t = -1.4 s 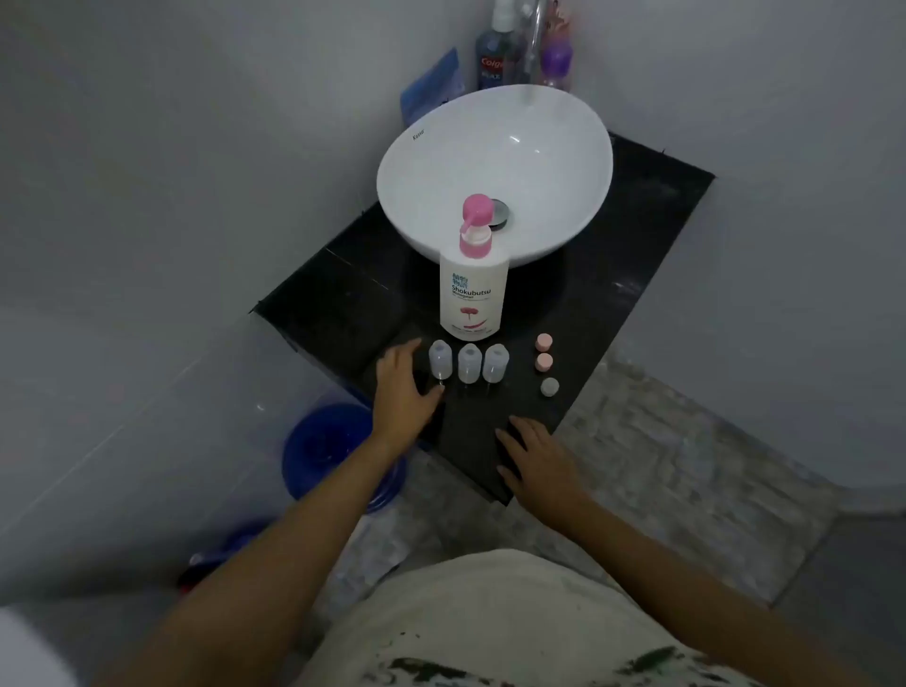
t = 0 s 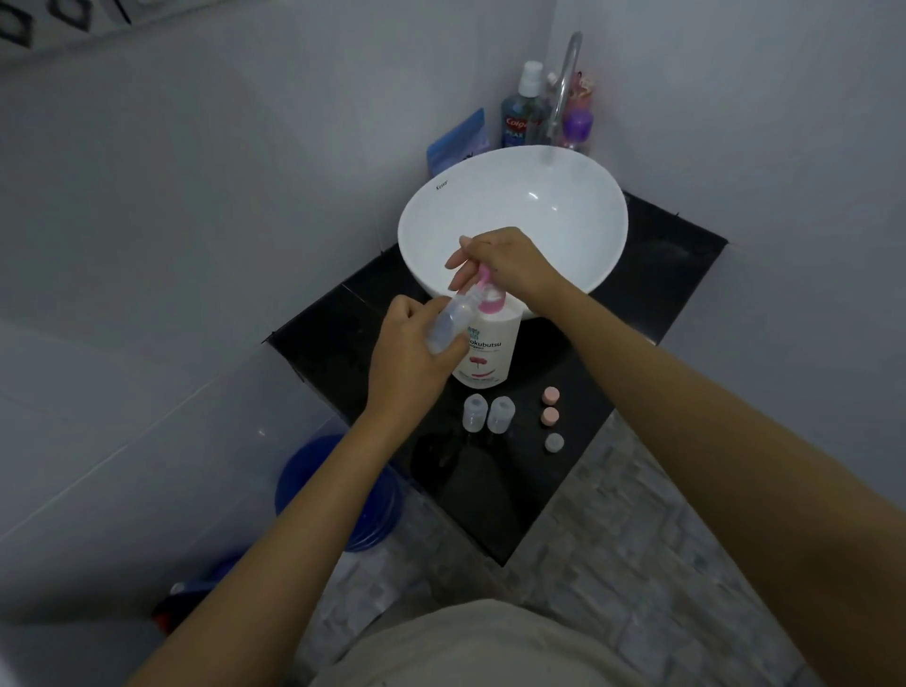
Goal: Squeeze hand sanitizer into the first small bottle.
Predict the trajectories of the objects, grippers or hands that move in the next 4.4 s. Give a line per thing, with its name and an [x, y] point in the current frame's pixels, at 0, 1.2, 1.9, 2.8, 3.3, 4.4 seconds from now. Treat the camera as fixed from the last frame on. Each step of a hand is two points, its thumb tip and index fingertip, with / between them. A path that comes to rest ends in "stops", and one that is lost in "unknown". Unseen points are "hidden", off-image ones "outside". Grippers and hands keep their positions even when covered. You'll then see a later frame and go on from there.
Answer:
small clear plastic bottle: [453, 322] [445, 313] [437, 310] stops
left hand: [466, 327]/[454, 296] [465, 316]/[452, 283] [459, 314]/[444, 282] [455, 317]/[440, 284] [454, 316]/[440, 282] [453, 321]/[442, 296]
right hand: [464, 241]/[451, 270] [463, 228]/[447, 249] [471, 229]/[449, 252] [475, 242]/[452, 263] [477, 236]/[454, 257] [477, 251]/[452, 273]

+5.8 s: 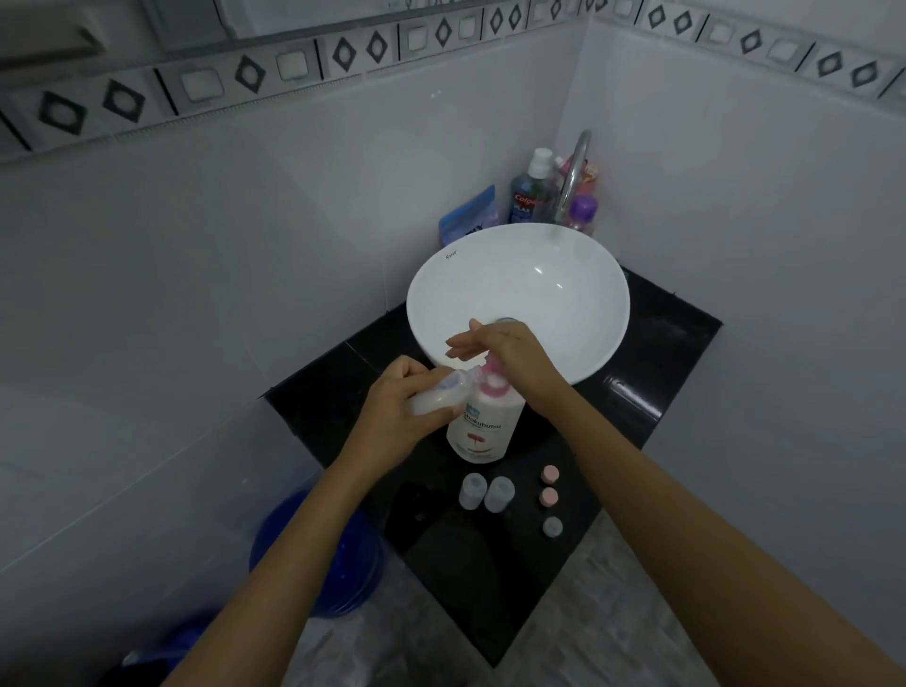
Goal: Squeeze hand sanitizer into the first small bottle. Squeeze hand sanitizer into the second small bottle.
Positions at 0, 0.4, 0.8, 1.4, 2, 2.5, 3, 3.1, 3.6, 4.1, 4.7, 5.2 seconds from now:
small clear plastic bottle: [440, 394] [441, 399] [441, 392] [444, 394] [451, 392] [442, 395] [430, 440] [428, 456] [435, 480] [439, 485] stops
small clear plastic bottle: [473, 490] [473, 490] [473, 490] [473, 490] [473, 490] [473, 490] [473, 490] [473, 490] [473, 490] [473, 490] [472, 491] [443, 409]
left hand: [461, 405]/[456, 362] [461, 408]/[454, 377] [463, 403]/[457, 364] [463, 406]/[454, 362] [465, 407]/[455, 366] [450, 412]/[444, 372] [438, 458]/[431, 419] [437, 476]/[432, 439] [440, 499]/[443, 467] [450, 507]/[447, 461] [476, 494]/[476, 467] [457, 412]/[452, 381]
right hand: [472, 323]/[452, 342] [475, 337]/[454, 360] [479, 325]/[457, 350] [474, 329]/[457, 352] [473, 325]/[456, 350] [469, 328]/[458, 332] [486, 328]/[470, 347] [488, 331]/[474, 336] [481, 324]/[464, 352] [482, 324]/[464, 351] [484, 324]/[465, 350] [475, 317]/[460, 344]

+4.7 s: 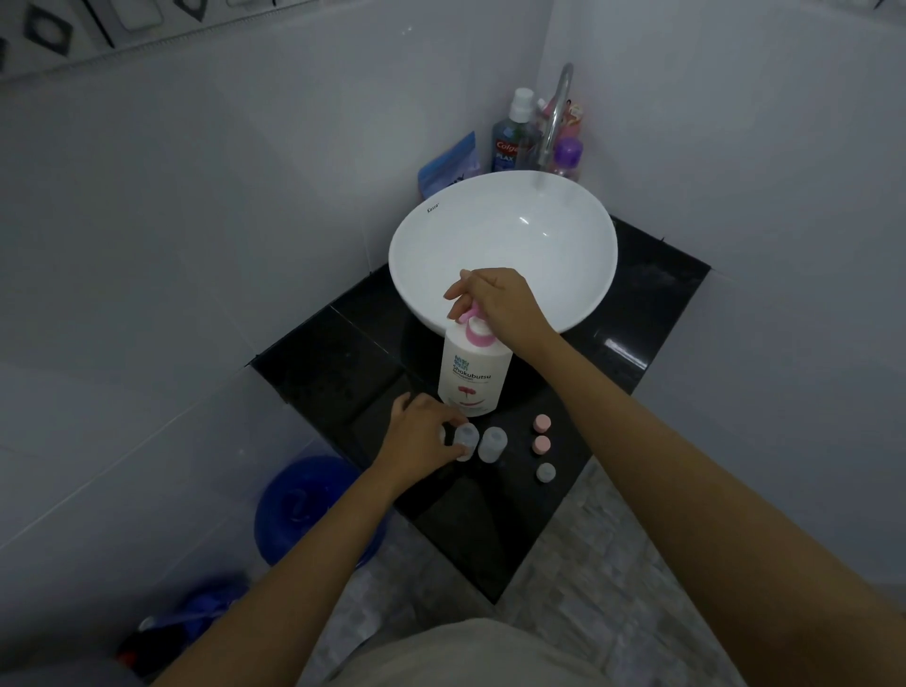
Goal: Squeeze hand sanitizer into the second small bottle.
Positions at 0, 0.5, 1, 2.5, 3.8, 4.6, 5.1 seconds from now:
small clear plastic bottle: [464, 441] [429, 357] [431, 346] [434, 337] stops
left hand: [469, 444]/[468, 419] [444, 362]/[438, 332] [450, 345]/[443, 314] [450, 343]/[446, 313] [454, 342]/[451, 316] stops

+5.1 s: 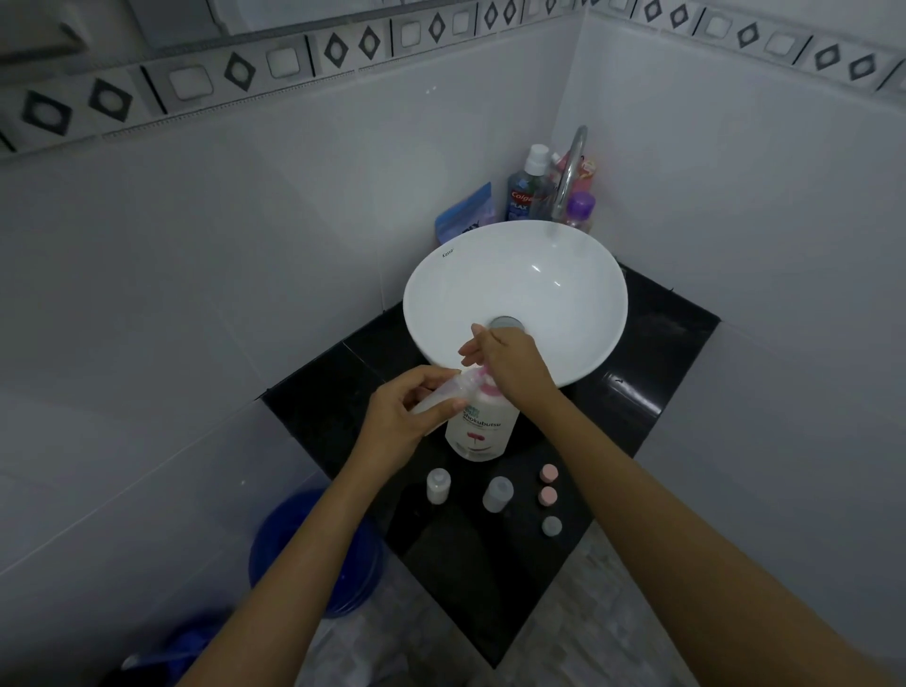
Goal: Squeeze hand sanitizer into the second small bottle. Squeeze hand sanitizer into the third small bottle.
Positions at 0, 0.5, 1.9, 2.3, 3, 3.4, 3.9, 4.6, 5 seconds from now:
small clear plastic bottle: [447, 392] [447, 392] [454, 393] [454, 394] [449, 426] [469, 490] stops
small clear plastic bottle: [497, 494] [497, 494] [497, 494] [497, 494] [497, 494] [497, 494] [497, 494] [505, 484] [443, 417]
left hand: [462, 400]/[458, 372] [464, 400]/[460, 373] [477, 404]/[467, 371] [478, 404]/[466, 371] [464, 442]/[455, 408] [482, 501]/[477, 475] [482, 500]/[477, 465] [518, 492]/[511, 468] [455, 424]/[455, 387]

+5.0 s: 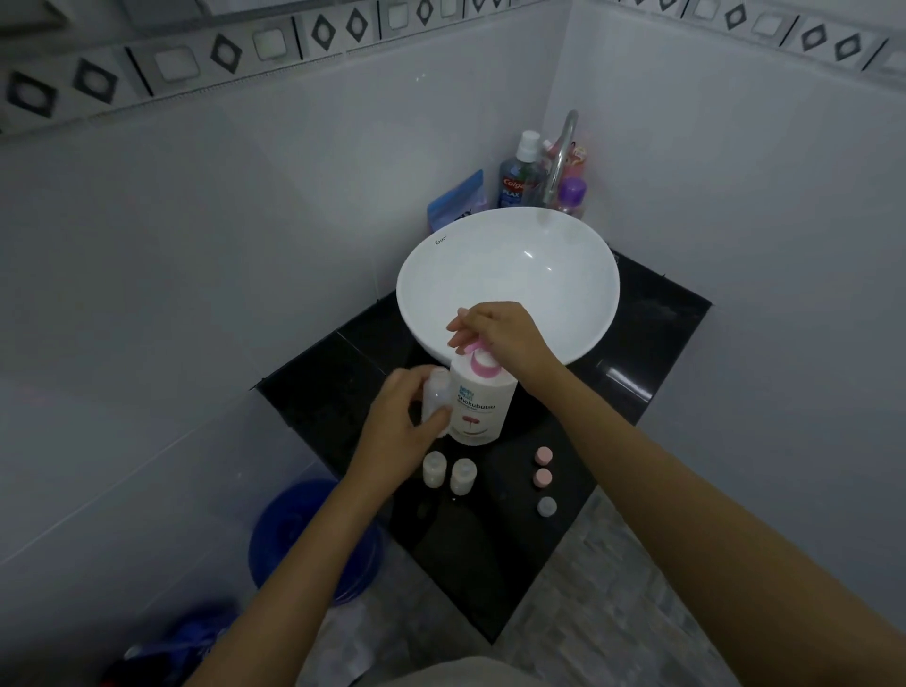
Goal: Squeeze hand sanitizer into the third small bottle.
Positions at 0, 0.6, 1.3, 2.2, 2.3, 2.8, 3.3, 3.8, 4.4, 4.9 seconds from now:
small clear plastic bottle: [437, 398] [444, 371] [441, 366] [442, 373] [440, 372] [440, 368] stops
left hand: [450, 405]/[449, 368] [459, 375]/[450, 343] [456, 370]/[453, 339] [458, 374]/[455, 346] [458, 377]/[454, 349] [456, 372]/[452, 342] stops
right hand: [462, 311]/[451, 332] [467, 301]/[452, 333] [468, 298]/[450, 330] [470, 314]/[449, 347] [468, 317]/[448, 350] [470, 310]/[449, 343] [471, 305]/[449, 337] stops

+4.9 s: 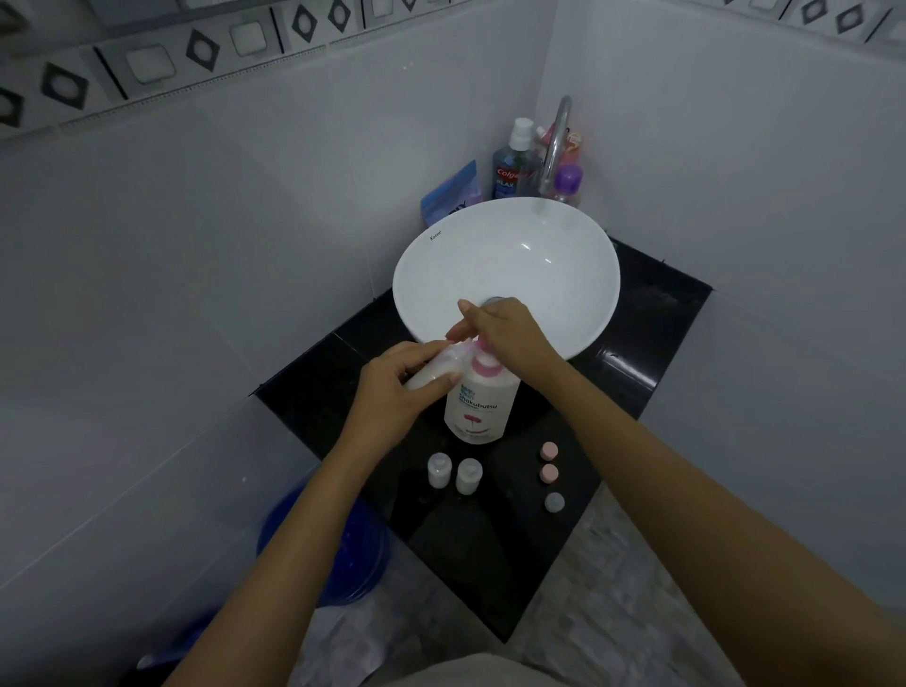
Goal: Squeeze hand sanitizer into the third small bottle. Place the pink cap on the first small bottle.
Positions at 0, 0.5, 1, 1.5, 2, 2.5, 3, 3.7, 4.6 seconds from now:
small clear plastic bottle: [440, 368] [441, 380] [441, 375] [431, 377] [432, 383] [427, 386] [433, 408] [450, 451] [479, 464]
left hand: [454, 373]/[451, 339] [454, 388]/[448, 350] [455, 381]/[449, 342] [444, 382]/[440, 345] [444, 389]/[438, 351] [440, 391]/[436, 356] [446, 408]/[443, 374] [459, 452]/[457, 411] [487, 465]/[487, 433]
right hand: [466, 299]/[450, 332] [469, 315]/[449, 349] [468, 299]/[452, 329] [469, 299]/[455, 330] [465, 297]/[456, 323] [463, 300]/[457, 318] [493, 299]/[485, 315] [548, 439]/[556, 438] [540, 450]/[532, 425]

